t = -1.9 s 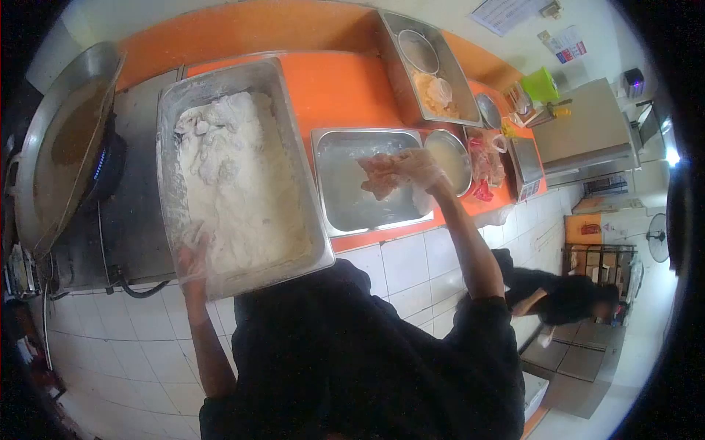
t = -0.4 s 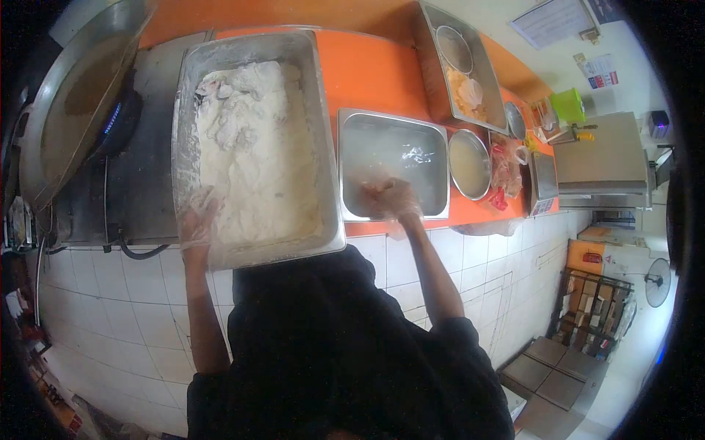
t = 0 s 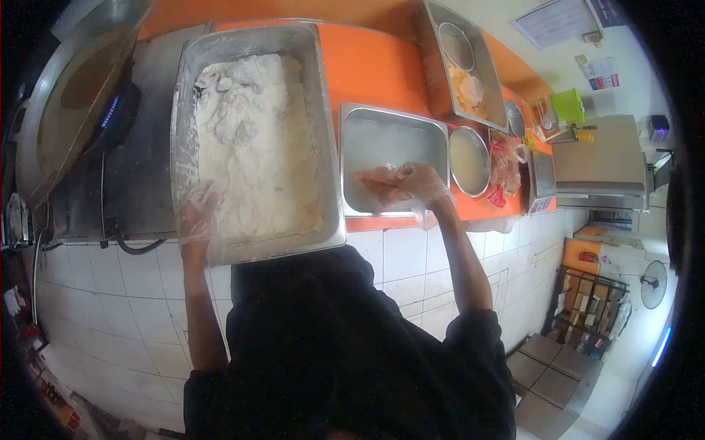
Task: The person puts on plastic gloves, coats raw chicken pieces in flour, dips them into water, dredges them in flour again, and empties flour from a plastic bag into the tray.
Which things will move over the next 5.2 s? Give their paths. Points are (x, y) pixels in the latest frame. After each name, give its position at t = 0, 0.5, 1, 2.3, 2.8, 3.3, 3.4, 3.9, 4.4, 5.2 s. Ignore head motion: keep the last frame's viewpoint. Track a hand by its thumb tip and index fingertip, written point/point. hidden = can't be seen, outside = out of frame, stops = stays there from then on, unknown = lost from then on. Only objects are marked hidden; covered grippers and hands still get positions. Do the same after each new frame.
bunch of raw chicken pieces: (382, 184) (396, 178) (400, 169) (255, 207) stops
bunch of raw chicken pieces: hidden hidden hidden hidden (244, 138) (254, 131) (252, 131) (252, 132) (253, 139) (311, 112)
left hand: (213, 197)/(207, 188) (213, 196)/(208, 188) (214, 198)/(204, 190) (232, 134)/(220, 134) (228, 127)/(220, 127) (240, 126)/(229, 122) (240, 130)/(229, 120) (237, 133)/(231, 117) (209, 139)/(192, 132) (229, 120)/(218, 110)
right hand: (394, 183)/(397, 181) (404, 173)/(410, 170) (411, 163)/(417, 162) (273, 144)/(277, 137) (240, 137)/(249, 127) (257, 122)/(264, 114) (253, 119)/(263, 113) (252, 127)/(246, 111) (264, 137)/(252, 127) (328, 100)/(338, 100)

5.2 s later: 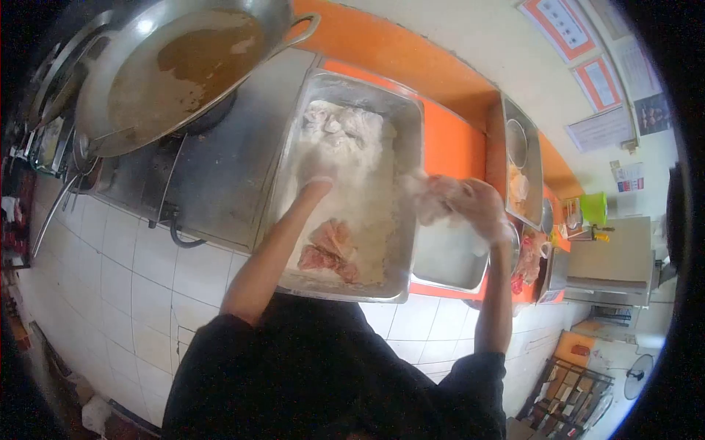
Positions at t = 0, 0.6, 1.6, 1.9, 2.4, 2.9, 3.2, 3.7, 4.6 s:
bunch of raw chicken pieces: (433, 199) (433, 262) (474, 253) (474, 249) (476, 248) (350, 250) (313, 239) stops
left hand: (329, 162)/(319, 148) (333, 146)/(331, 141) (337, 143)/(331, 141) (330, 146)/(326, 141) (330, 149)/(322, 145) (345, 152)/(320, 141) (347, 165)/(335, 154) (357, 138)/(356, 132) (356, 173)/(357, 163)
right hand: (450, 196)/(452, 195) (437, 256)/(443, 259) (493, 252)/(494, 249) (492, 247)/(495, 246) (491, 244)/(494, 237) (383, 254)/(387, 245) (369, 180)/(373, 161) (378, 192)/(380, 178) (373, 181)/(378, 163)

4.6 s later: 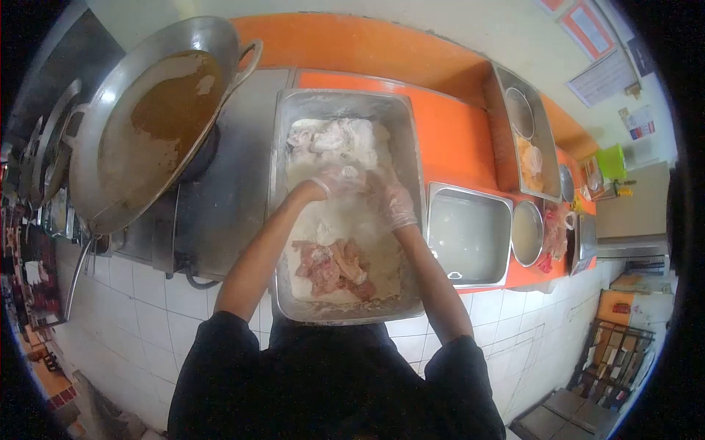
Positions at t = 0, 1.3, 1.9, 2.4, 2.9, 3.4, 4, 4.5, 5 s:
bunch of raw chicken pieces: (359, 179) (372, 206) (381, 210) (361, 201) (356, 199) (357, 203) (444, 213) (459, 246) (459, 247)
left hand: (352, 190)/(352, 178) (325, 151)/(320, 151) (330, 194)/(323, 180) (350, 195)/(341, 182) (346, 185)/(339, 178) (311, 229)/(306, 222) (321, 258)/(310, 242) (329, 264)/(321, 252) (324, 275)/(308, 264)
right hand: (371, 194)/(372, 174) (379, 201)/(381, 198) (381, 198)/(388, 194) (366, 193)/(368, 182) (354, 191)/(357, 186) (364, 194)/(368, 188) (456, 195)/(461, 187) (465, 230)/(470, 234) (462, 231)/(466, 234)

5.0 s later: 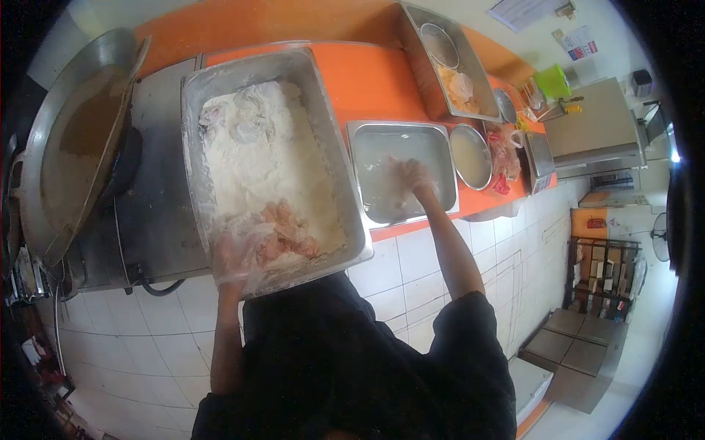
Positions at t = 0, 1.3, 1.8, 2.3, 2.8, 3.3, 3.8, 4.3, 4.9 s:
bunch of raw chicken pieces: (397, 181) (412, 174) (403, 177) (403, 179) (344, 206) (296, 194) stops
bunch of raw chicken pieces: hidden hidden hidden hidden hidden hidden hidden (255, 128) (277, 130)
left hand: (256, 240)/(240, 234) (255, 241)/(236, 229) (251, 238)/(237, 227) (250, 238)/(235, 221) (223, 214)/(201, 194) (225, 151)/(211, 151) (294, 197)/(279, 183) (246, 137)/(233, 128) (262, 133)/(258, 130)
right hand: (396, 166)/(403, 168) (421, 166)/(429, 162) (410, 161)/(414, 160) (403, 163)/(412, 159) (341, 196)/(346, 182) (339, 134)/(329, 127) (304, 150)/(297, 150) (279, 115)/(287, 115) (276, 132)/(284, 124)

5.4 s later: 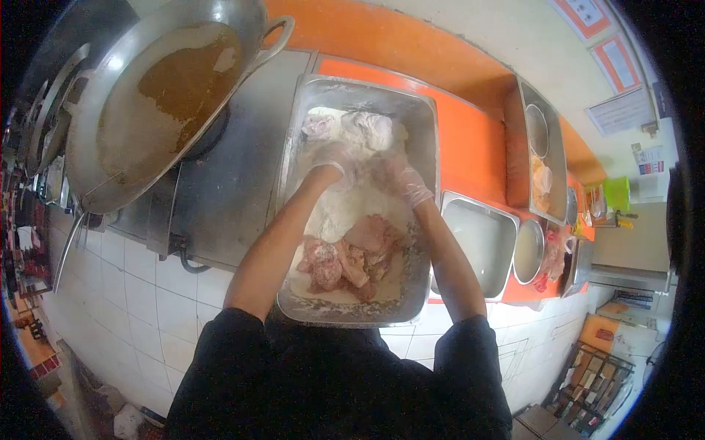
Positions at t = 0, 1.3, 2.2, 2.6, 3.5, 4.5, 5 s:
bunch of raw chicken pieces: (372, 170) (384, 198) (379, 190) (395, 191) (455, 255) (480, 267) (499, 264)
left hand: (355, 160)/(346, 155) (372, 158)/(375, 143) (358, 148)/(347, 138) (340, 136)/(333, 126) (310, 285)/(310, 264) (312, 295)/(308, 274) (291, 287)/(286, 268)
right hand: (378, 175)/(371, 165) (390, 203)/(388, 189) (391, 184)/(385, 172) (413, 195)/(413, 181) (463, 253)/(464, 251) (504, 273)/(502, 270) (522, 273)/(520, 267)

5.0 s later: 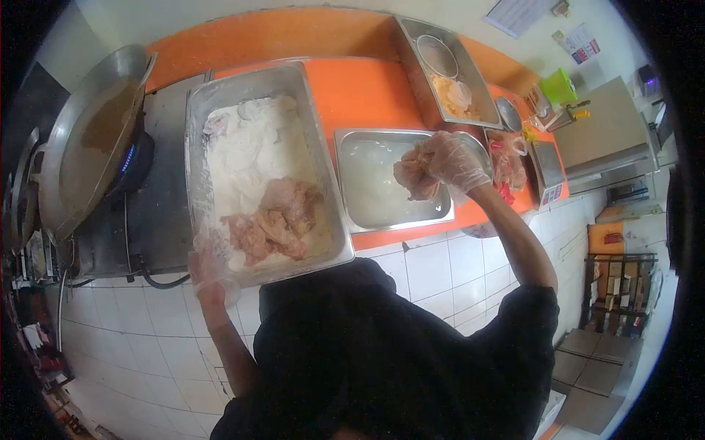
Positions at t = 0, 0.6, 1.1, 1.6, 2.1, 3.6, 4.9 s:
bunch of raw chicken pieces: (416, 173) (388, 166) (253, 205) stops
bunch of raw chicken pieces: (217, 123) (217, 123) (218, 128) (219, 134) (228, 132) (267, 125) (384, 186)
left hand: (212, 253)/(207, 241) (195, 230)/(195, 214) (208, 124)/(203, 125) (216, 132)/(214, 133) (213, 128)/(218, 132) (228, 140)/(221, 135) (227, 157)/(216, 158)
right hand: (430, 163)/(425, 158) (388, 152)/(378, 140) (274, 188)/(271, 172) (267, 107)/(270, 104) (255, 103)/(259, 102) (264, 120)/(268, 119) (389, 176)/(399, 174)

